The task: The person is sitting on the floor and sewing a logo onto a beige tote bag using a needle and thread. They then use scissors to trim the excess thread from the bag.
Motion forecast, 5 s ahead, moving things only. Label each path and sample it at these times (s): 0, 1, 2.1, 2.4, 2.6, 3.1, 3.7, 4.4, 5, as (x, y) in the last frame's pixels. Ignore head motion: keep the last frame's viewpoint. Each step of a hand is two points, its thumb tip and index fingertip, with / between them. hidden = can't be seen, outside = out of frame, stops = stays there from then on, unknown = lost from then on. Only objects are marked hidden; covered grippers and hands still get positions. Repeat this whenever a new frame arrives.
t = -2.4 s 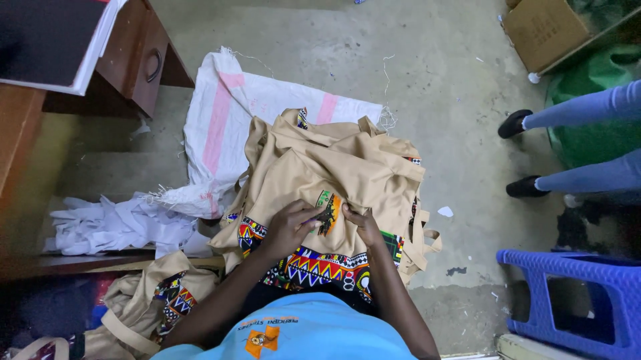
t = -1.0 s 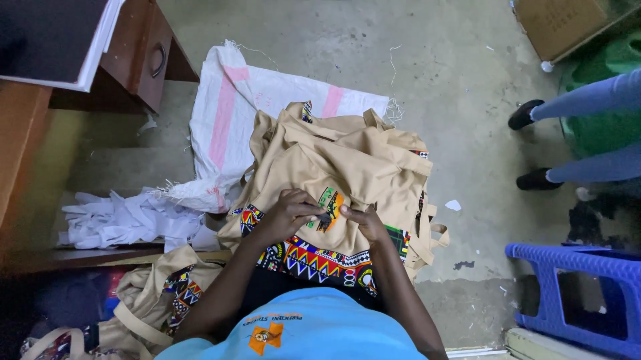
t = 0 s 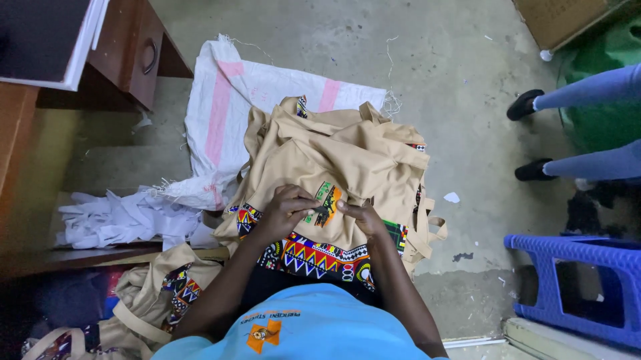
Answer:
right hand: (334, 199)/(334, 182) (336, 199)/(334, 187) (342, 211)/(341, 191) (341, 209)/(340, 190) (336, 211)/(336, 189) (339, 211)/(338, 191) (341, 203)/(341, 185) stops

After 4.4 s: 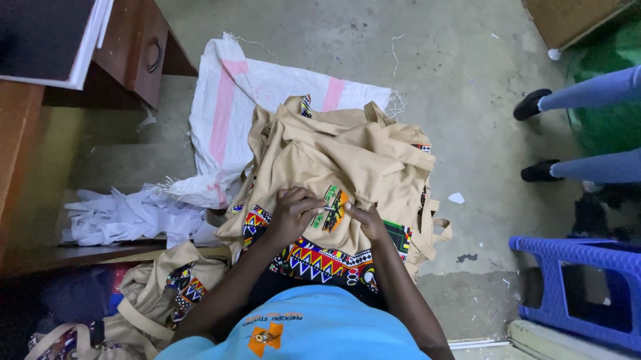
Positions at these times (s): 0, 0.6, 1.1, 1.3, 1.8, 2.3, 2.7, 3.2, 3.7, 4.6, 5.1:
left hand: (321, 210)/(326, 204) (326, 208)/(328, 200) (329, 208)/(332, 199) (329, 206)/(332, 198) (327, 205)/(327, 203) (326, 201)/(329, 192) (327, 211)/(328, 200) (329, 211)/(332, 203) (326, 212)/(330, 202) (330, 217)/(329, 211) (326, 218)/(327, 204)

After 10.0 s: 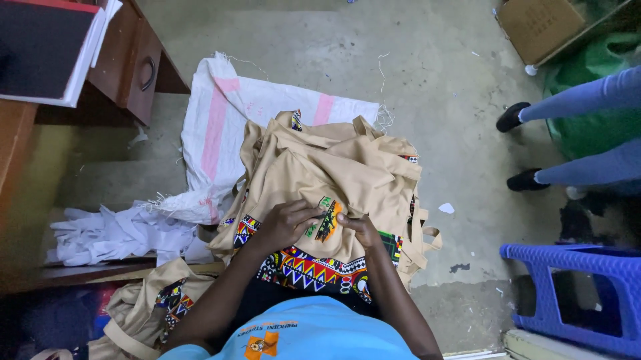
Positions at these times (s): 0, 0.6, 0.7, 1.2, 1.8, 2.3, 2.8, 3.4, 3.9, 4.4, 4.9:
small thread snips: (314, 217) (323, 263) (330, 296) (308, 217) (312, 229) (317, 228) stops
left hand: (318, 221)/(321, 214) (334, 272)/(345, 265) (332, 310)/(359, 309) (314, 225)/(310, 194) (313, 237)/(318, 219) (317, 237)/(320, 217) (316, 235)/(320, 219) stops

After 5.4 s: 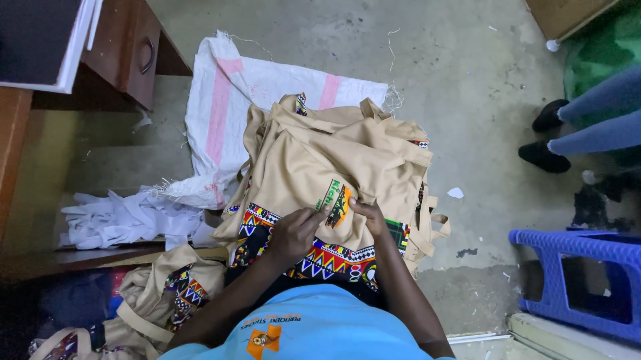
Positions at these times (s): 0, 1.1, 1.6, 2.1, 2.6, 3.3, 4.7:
small thread snips: (320, 217) (319, 194) (317, 202) (321, 205) (323, 203) stops
left hand: (319, 221)/(329, 210) (320, 202)/(321, 176) (325, 210)/(328, 193) (327, 212)/(326, 195) (329, 210)/(326, 192) (327, 214)/(327, 197) (329, 206)/(329, 190)

